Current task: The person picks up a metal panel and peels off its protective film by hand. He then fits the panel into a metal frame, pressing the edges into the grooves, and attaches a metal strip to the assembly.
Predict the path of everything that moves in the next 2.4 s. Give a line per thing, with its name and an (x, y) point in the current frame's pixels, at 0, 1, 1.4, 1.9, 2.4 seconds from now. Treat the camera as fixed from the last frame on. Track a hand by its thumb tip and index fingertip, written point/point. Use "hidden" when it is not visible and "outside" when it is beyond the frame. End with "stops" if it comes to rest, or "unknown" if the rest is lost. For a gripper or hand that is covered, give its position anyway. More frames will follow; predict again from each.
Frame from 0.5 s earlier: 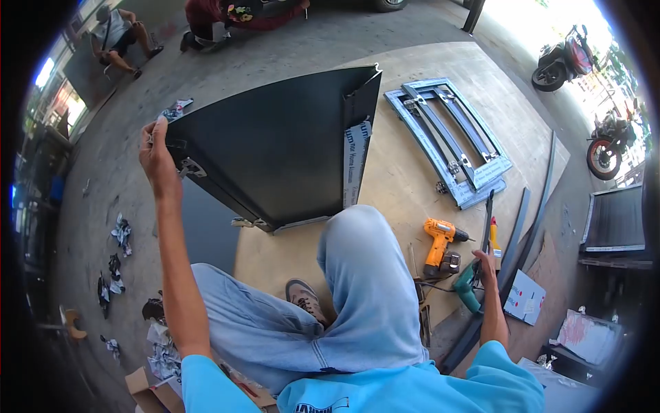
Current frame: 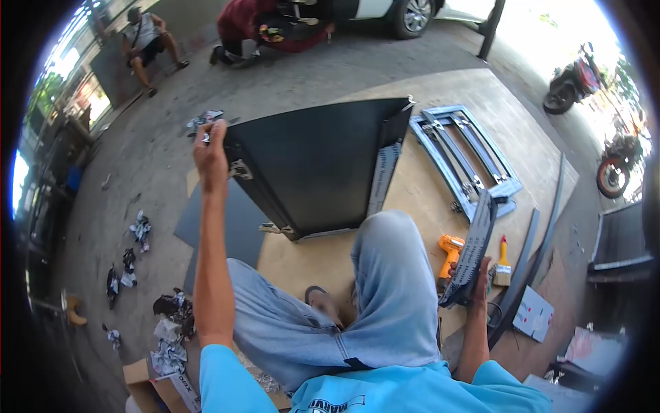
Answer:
black metal strip with printed protective film: (470, 251) (516, 129) (504, 114) (428, 66) (321, 68)
right hand: (490, 257)/(462, 251) (506, 140)/(538, 109) (536, 102)/(510, 99) (458, 79)/(467, 58) (306, 61)/(295, 37)

